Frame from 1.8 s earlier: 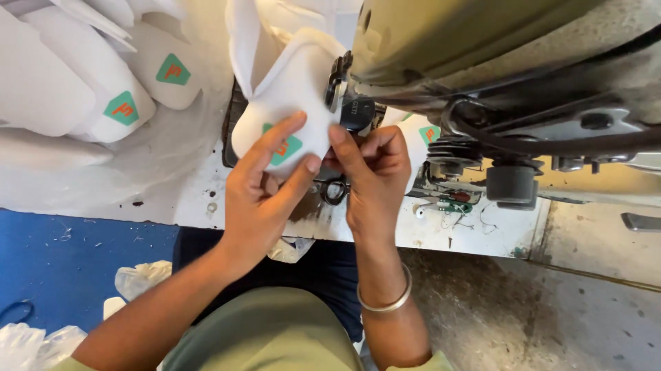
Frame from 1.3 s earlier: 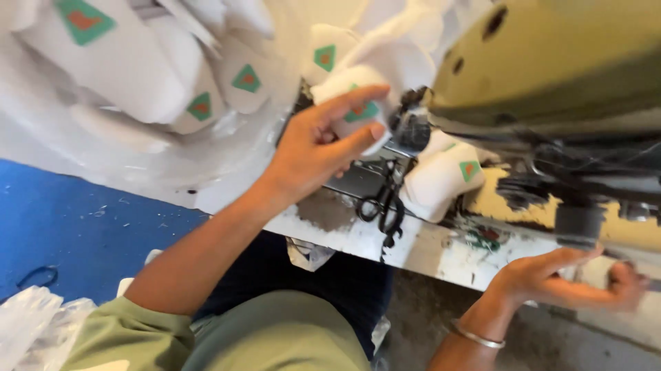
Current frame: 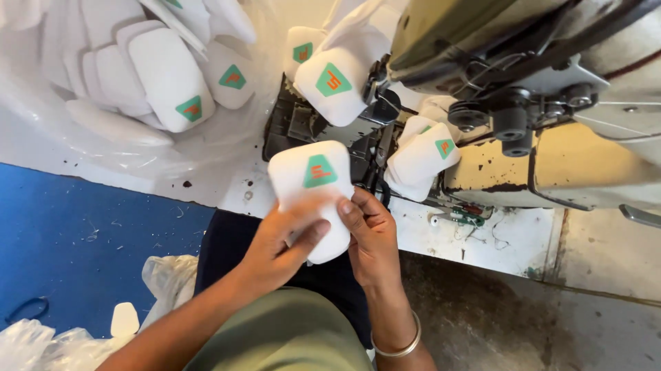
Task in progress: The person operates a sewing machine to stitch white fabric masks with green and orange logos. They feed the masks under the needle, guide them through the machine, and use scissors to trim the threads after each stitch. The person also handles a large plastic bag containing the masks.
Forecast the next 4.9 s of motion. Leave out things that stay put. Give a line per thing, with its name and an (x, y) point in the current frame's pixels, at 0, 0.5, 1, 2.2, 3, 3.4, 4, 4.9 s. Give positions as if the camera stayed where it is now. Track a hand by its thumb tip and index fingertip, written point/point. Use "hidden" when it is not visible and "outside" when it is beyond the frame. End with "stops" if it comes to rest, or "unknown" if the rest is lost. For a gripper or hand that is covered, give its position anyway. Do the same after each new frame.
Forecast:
white fabric piece with green and orange logo: (313, 198) (334, 143) (343, 115) (323, 84) (343, 96) (355, 87) (336, 82) (336, 82)
white fabric piece with green and orange logo: hidden hidden hidden hidden hidden hidden (192, 65) (326, 168)
left hand: (322, 225)/(319, 183) (372, 193)/(364, 134) (363, 164)/(367, 99) (352, 121)/(337, 82) (358, 147)/(352, 110) (367, 110)/(374, 85) (205, 133)/(137, 86) (353, 214)/(352, 160)
right hand: (348, 204)/(338, 191) (376, 147)/(380, 144) (575, 208)/(603, 219) (381, 122)/(398, 142) (396, 142)/(423, 146) (572, 216)/(601, 234) (319, 197)/(343, 178) (366, 168)/(362, 155)

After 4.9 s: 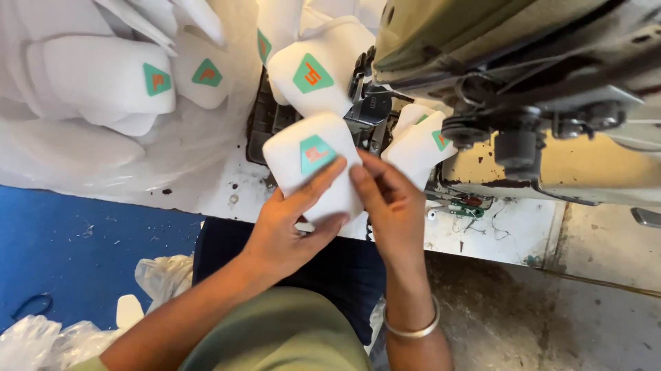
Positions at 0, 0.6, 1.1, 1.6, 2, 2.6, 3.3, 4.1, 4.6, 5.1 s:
white fabric piece with green and orange logo: (316, 168) (327, 115) (334, 90) (308, 69) (300, 98) (336, 93) (330, 77) stops
white fabric piece with green and orange logo: (108, 74) (108, 74) (108, 74) (108, 74) (108, 74) (108, 74) (116, 96) (301, 211) (308, 223) (303, 227)
left hand: (343, 221)/(340, 163) (347, 169)/(352, 94) (341, 144)/(359, 71) (343, 122)/(337, 51) (302, 122)/(285, 100) (356, 135)/(354, 95) (160, 107)/(138, 61) (291, 227)/(307, 191) (295, 265)/(322, 198) (293, 248)/(314, 208)
right hand: (357, 170)/(354, 154) (586, 210)/(631, 227) (388, 149)/(394, 151) (373, 121)/(388, 143) (367, 122)/(387, 144) (578, 197)/(593, 219) (415, 186)/(433, 180) (341, 214)/(340, 202) (326, 280)/(333, 249) (313, 275)/(308, 262)

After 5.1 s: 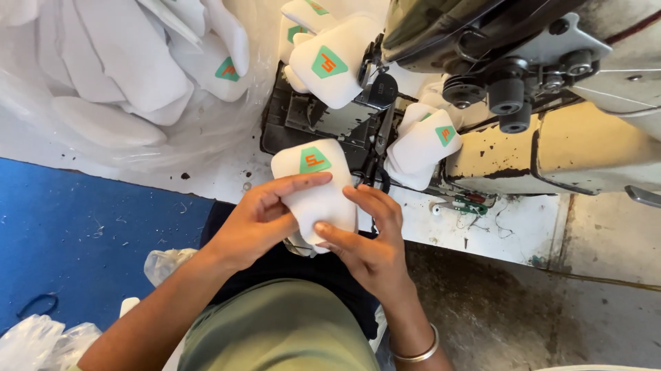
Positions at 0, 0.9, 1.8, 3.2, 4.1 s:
white fabric piece with green and orange logo: (316, 192) (353, 115) (367, 58) (340, 79) (335, 55)
left hand: (306, 216)/(325, 180) (372, 176)/(368, 114) (352, 117)/(376, 58) (347, 145)/(343, 111) (272, 99)/(258, 64)
right hand: (324, 242)/(320, 226) (382, 143)/(386, 135) (399, 136)/(403, 145) (373, 116)/(394, 130) (598, 218)/(610, 231)

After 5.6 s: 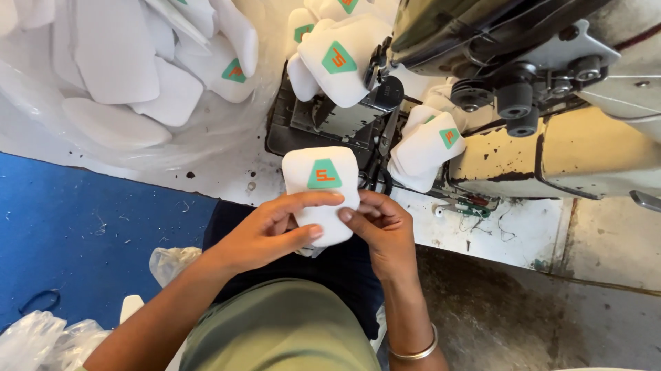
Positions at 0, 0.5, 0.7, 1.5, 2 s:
white fabric piece with green and orange logo: (321, 194) (328, 149) (341, 108) (356, 89) (369, 65)
left hand: (312, 238)/(337, 199) (353, 199)/(361, 146) (369, 157)/(361, 96) (369, 135)/(377, 72) (366, 108)/(398, 45)
right hand: (348, 214)/(349, 195) (366, 157)/(369, 146) (381, 110)/(400, 117) (566, 195)/(601, 202) (385, 115)/(399, 132)

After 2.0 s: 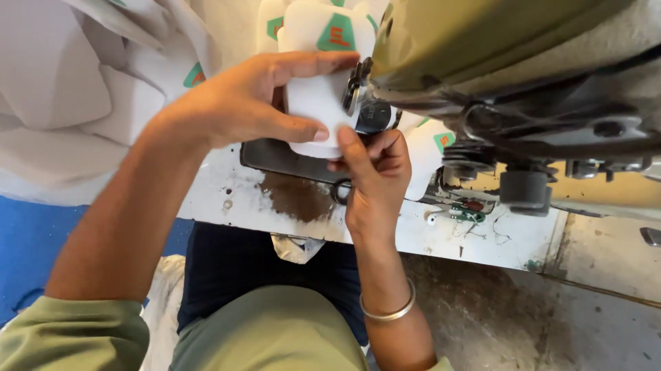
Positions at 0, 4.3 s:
white fabric piece with green and orange logo: (323, 82) (314, 150)
left hand: (322, 138)/(356, 57) (357, 214)/(354, 205)
right hand: (349, 138)/(368, 155) outside

